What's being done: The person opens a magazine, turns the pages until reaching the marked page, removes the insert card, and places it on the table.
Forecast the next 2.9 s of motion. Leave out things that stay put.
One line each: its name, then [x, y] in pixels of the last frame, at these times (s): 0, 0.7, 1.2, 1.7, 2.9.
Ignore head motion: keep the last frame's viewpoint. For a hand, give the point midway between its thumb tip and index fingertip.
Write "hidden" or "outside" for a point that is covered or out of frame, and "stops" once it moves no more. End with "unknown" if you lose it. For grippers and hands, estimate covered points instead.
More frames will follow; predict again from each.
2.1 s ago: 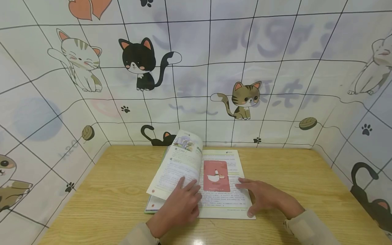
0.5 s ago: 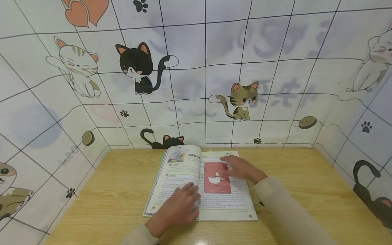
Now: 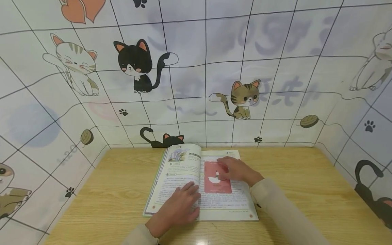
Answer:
pink card with duck picture: [217, 178] [218, 177] [217, 180] [217, 181] [254, 178]
right hand: [220, 169] [219, 169] [221, 170] [223, 169] [259, 161]

